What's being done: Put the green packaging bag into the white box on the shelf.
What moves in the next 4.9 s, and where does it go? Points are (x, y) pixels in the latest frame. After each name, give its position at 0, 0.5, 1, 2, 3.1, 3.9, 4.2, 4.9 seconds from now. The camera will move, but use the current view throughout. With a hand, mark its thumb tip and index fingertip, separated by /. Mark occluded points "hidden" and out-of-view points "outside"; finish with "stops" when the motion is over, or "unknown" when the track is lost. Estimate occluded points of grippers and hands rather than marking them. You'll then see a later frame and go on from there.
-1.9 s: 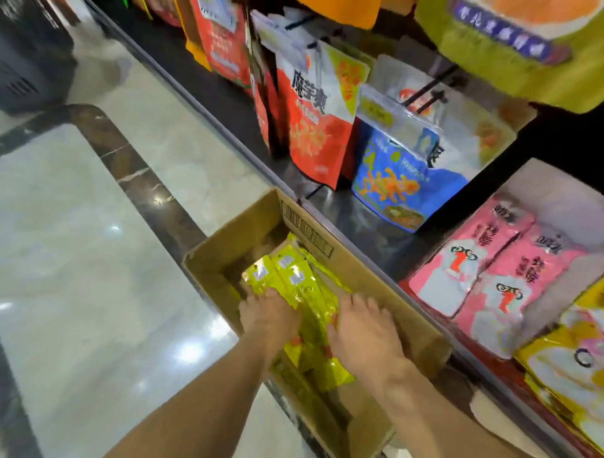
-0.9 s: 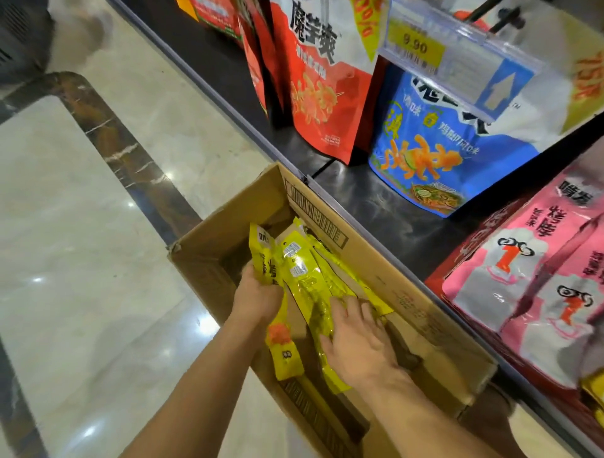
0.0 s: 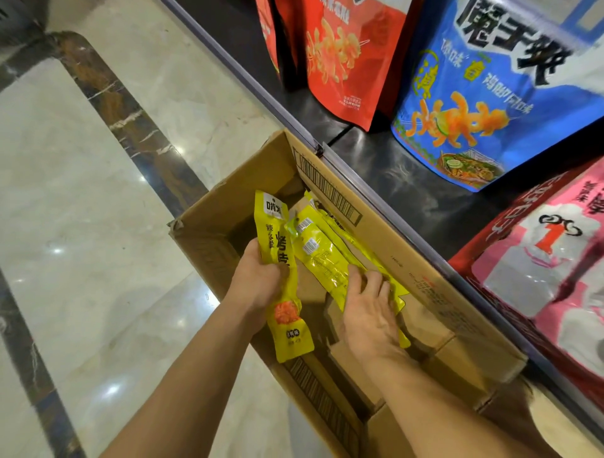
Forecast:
yellow-green snack packet: (281, 277) (266, 263) (220, 287) hidden hidden outside outside outside
yellow-green snack packet: (340, 276) (329, 285) (396, 317) hidden hidden hidden hidden hidden
left hand: (286, 271)/(286, 244) (275, 257)/(270, 224) (239, 276)/(237, 217) unknown
right hand: (352, 319)/(355, 269) (322, 294)/(341, 243) (386, 331)/(344, 312) unknown

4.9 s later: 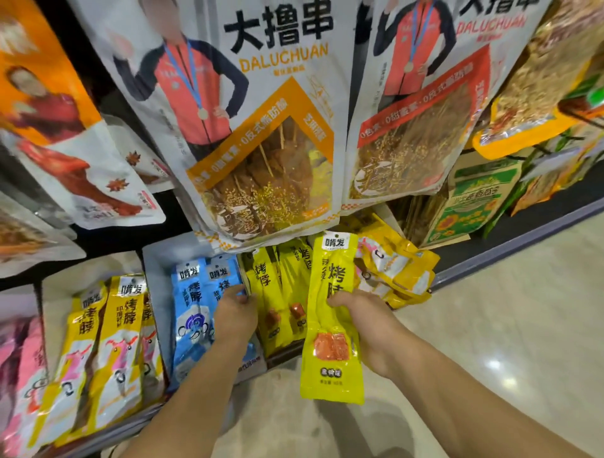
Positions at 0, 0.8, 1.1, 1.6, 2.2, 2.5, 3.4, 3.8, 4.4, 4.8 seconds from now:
yellow-green snack packet: (332, 316) (274, 296) (272, 297) (266, 291) stops
left hand: (250, 292)/(242, 285) (247, 297)/(248, 287) (246, 296)/(246, 288) (201, 319)/(188, 290) outside unknown
right hand: (326, 301)/(320, 295) (260, 279)/(278, 261) (257, 283)/(275, 262) (235, 310)/(255, 287) outside unknown

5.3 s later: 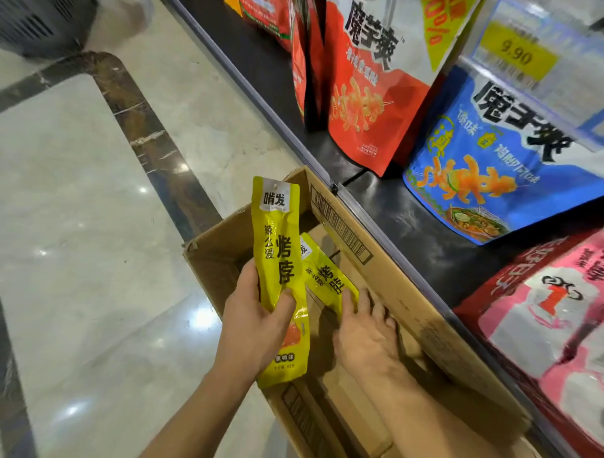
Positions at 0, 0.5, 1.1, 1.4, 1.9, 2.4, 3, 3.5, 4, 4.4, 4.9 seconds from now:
yellow-green snack packet: (280, 281) (281, 279) (324, 296) hidden hidden hidden hidden hidden hidden hidden hidden
yellow-green snack packet: (340, 291) (333, 317) (454, 296) hidden hidden hidden hidden hidden hidden hidden outside
left hand: (288, 289)/(286, 263) (291, 286)/(286, 261) (346, 310)/(343, 278) unknown
right hand: (340, 333)/(349, 284) (335, 343)/(342, 318) (475, 353)/(480, 362) unknown

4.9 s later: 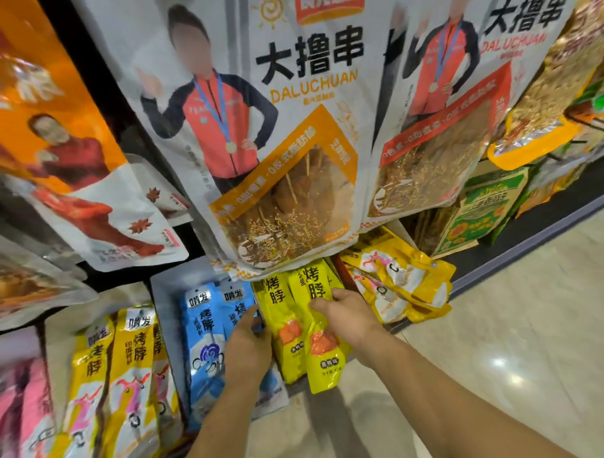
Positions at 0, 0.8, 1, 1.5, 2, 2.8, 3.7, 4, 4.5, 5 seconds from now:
yellow-green snack packet: (319, 319) (295, 314) (294, 313) (300, 306) (309, 309) (294, 315) stops
left hand: (263, 328)/(256, 303) (264, 325)/(253, 301) (263, 325)/(254, 304) (334, 349)/(313, 303) (324, 358)/(314, 320) (313, 351)/(294, 310) (229, 426)/(206, 375) (221, 409)/(213, 367) (167, 436)/(154, 387) outside/(84, 441)
right hand: (313, 298)/(321, 288) (283, 299)/(303, 286) (284, 299)/(303, 291) (343, 323)/(349, 297) (366, 323)/(364, 307) (346, 320)/(350, 296) (239, 417)/(232, 365) (265, 385)/(237, 353) (205, 421)/(186, 362) outside/(101, 412)

